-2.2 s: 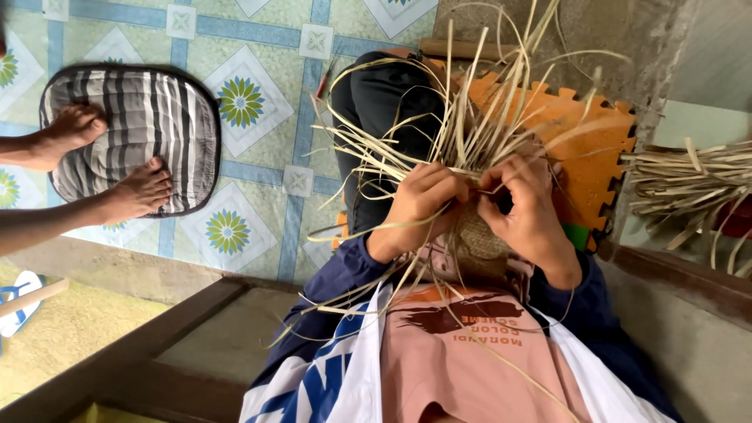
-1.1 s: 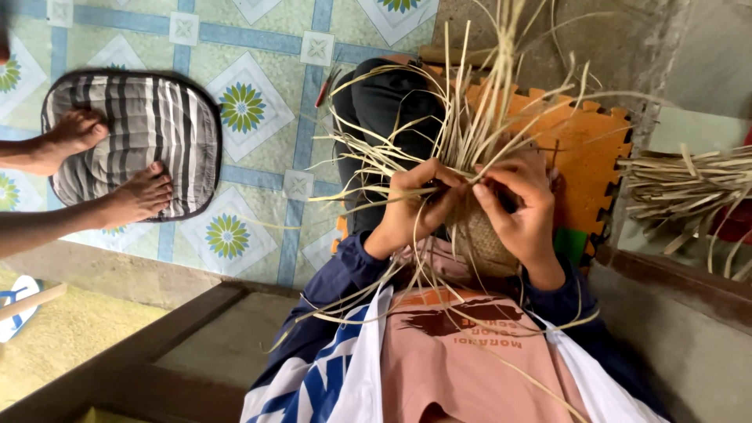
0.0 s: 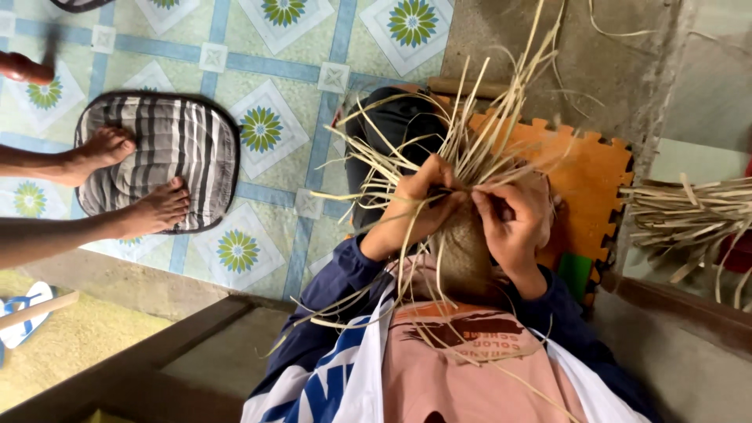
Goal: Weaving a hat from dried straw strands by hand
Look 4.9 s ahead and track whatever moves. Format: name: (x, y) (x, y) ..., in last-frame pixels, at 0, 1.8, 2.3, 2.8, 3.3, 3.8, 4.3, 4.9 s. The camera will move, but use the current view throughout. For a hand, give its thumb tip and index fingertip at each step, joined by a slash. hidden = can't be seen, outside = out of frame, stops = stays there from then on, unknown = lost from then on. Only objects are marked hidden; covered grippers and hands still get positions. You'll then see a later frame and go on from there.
partly woven straw hat: (463, 229) (400, 158) (373, 120) (439, 175) (433, 206) (452, 225) (444, 214) (439, 214)
left hand: (461, 196)/(448, 188) (352, 114)/(340, 126) (291, 79)/(275, 120) (388, 127)/(358, 148) (400, 159)/(354, 137) (446, 180)/(444, 169) (442, 171)/(443, 154) (439, 177)/(435, 171)
right hand: (475, 192)/(477, 188) (440, 237)/(452, 205) unknown

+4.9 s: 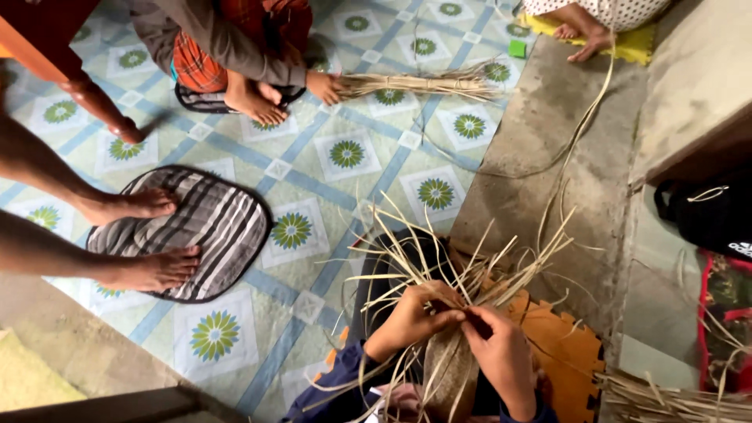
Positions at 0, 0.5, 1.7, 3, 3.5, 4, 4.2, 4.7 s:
partly woven straw hat: (452, 352) (450, 351) (451, 350) (451, 347) (450, 365) stops
left hand: (462, 319)/(459, 313) (455, 301)/(457, 306) (461, 349)/(451, 317) (413, 291)/(417, 290) (465, 328)/(469, 321) (456, 334)/(452, 327) (455, 336)/(455, 329) (454, 336)/(447, 325)
right hand: (465, 327)/(468, 312) (458, 322)/(463, 320) (466, 335)/(474, 340) (441, 333)/(464, 302) (423, 362)/(447, 372) (459, 346)/(462, 342) (464, 339)/(467, 331) (436, 349)/(456, 342)

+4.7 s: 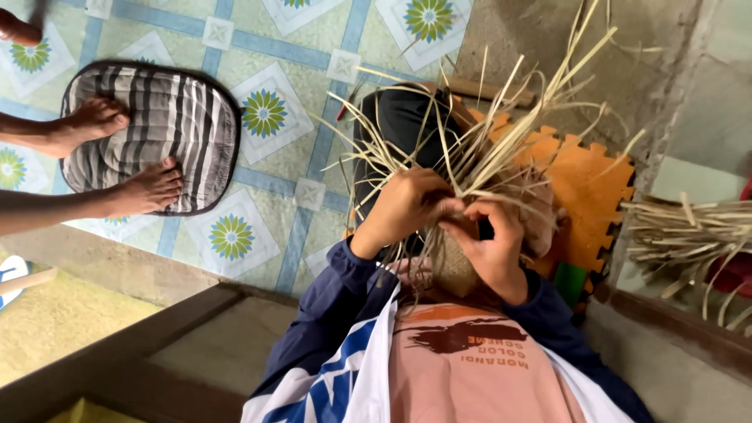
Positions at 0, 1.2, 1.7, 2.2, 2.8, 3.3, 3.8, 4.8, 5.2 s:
partly woven straw hat: (454, 241) (451, 237) (453, 234) (447, 226) (447, 234) (444, 236) (448, 237) (446, 239) (447, 243)
left hand: (461, 208)/(452, 196) (468, 210)/(466, 202) (452, 196)/(448, 192) (440, 189)/(439, 187) (449, 195)/(449, 178) (441, 193)/(445, 179) (440, 200)/(451, 193) (437, 203)/(447, 196) (448, 201)/(447, 192)
right hand: (442, 220)/(465, 211) (507, 179)/(504, 184) (441, 151)/(442, 123) (458, 192)/(456, 183) (463, 196)/(468, 188) (459, 195)/(467, 190) (467, 187)/(478, 160) (466, 197)/(468, 200) (445, 220)/(448, 226)

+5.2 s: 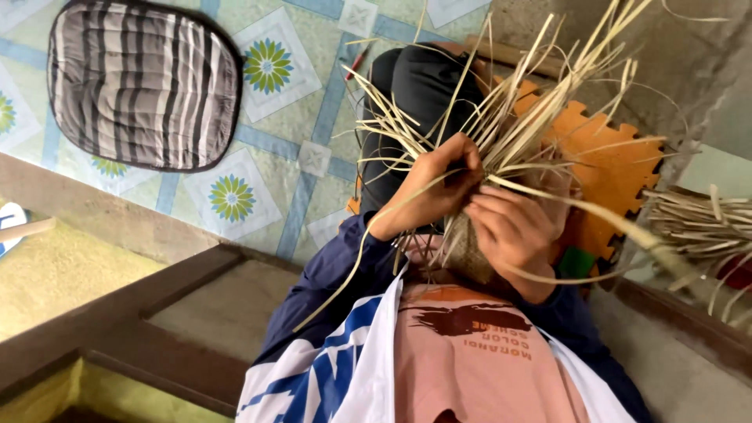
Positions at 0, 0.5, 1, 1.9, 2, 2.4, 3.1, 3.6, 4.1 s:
left hand: (476, 176)/(476, 166) (474, 177)/(468, 155) (474, 182)/(469, 157) (480, 194)/(479, 169) (482, 188)/(481, 163) (481, 194)/(479, 186) (478, 190)/(479, 171) (479, 191)/(485, 187) (479, 186)/(487, 176)
right hand: (470, 197)/(473, 204) (479, 205)/(480, 194) (475, 193)/(470, 193) (494, 188)/(530, 167) (493, 190)/(518, 182) (471, 234)/(470, 225) (503, 183)/(507, 179) (495, 192)/(503, 184) (508, 183)/(516, 175)

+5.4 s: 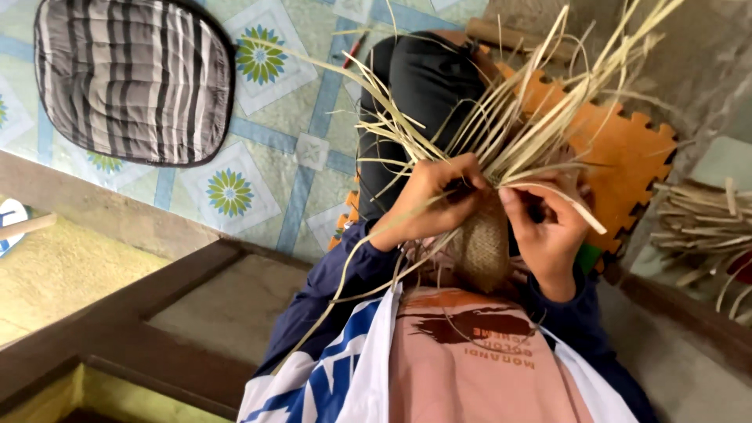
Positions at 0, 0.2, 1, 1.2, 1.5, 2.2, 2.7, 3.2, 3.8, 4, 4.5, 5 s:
partly woven straw hat: (483, 226) (484, 225) (485, 227) (480, 230) (483, 228) (479, 229) (473, 232) (468, 229) (482, 231) (491, 232) (494, 236) (477, 218)
left hand: (480, 198)/(483, 190) (481, 193)/(487, 185) (479, 192)/(485, 153) (478, 195)/(484, 149) (480, 193)/(484, 143) (477, 189)/(484, 142) (476, 191)/(483, 149) (479, 192)/(484, 151) (488, 200)/(491, 155) (493, 203)/(501, 162) (503, 206)/(509, 166) (485, 193)/(482, 170)
right hand: (500, 187)/(515, 189) (504, 185)/(509, 186) (475, 202)/(494, 197) (481, 202)/(491, 201) (485, 206)/(486, 202) (485, 203)/(482, 198) (470, 220)/(473, 213) (475, 202)/(478, 199) (494, 200)/(496, 196) (508, 193)/(511, 193) (508, 202)/(522, 200) (458, 227)/(464, 222)

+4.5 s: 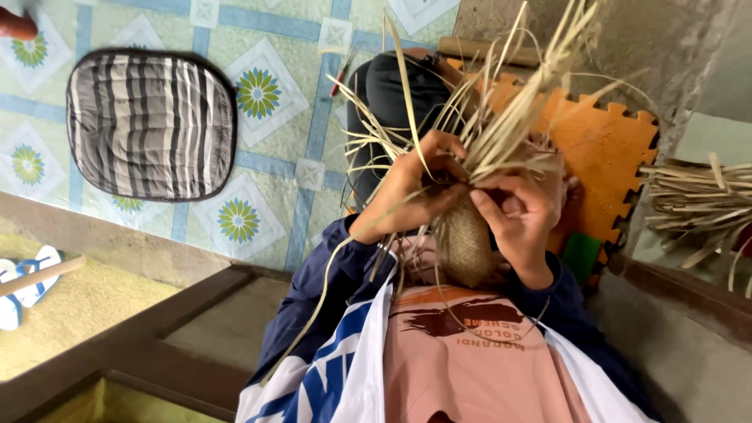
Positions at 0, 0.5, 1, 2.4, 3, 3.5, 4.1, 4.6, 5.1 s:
partly woven straw hat: (463, 226) (449, 211) (463, 213) (470, 212) (464, 212) (469, 218) (483, 232) (447, 216) (445, 219)
left hand: (465, 195)/(464, 156) (451, 186)/(445, 164) (460, 184)/(463, 168) (462, 175)/(463, 171) (464, 176)/(457, 159) (464, 177)/(457, 154) (496, 207)/(490, 185) (450, 186)/(449, 169) (443, 188)/(457, 181)
right hand: (476, 193)/(490, 189) (434, 222)/(440, 217) (480, 191)/(476, 184) (484, 168)/(495, 163) (465, 200)/(466, 185) (479, 173)/(478, 173) (489, 227)/(483, 223) (462, 193)/(455, 189) (462, 183)/(458, 178)

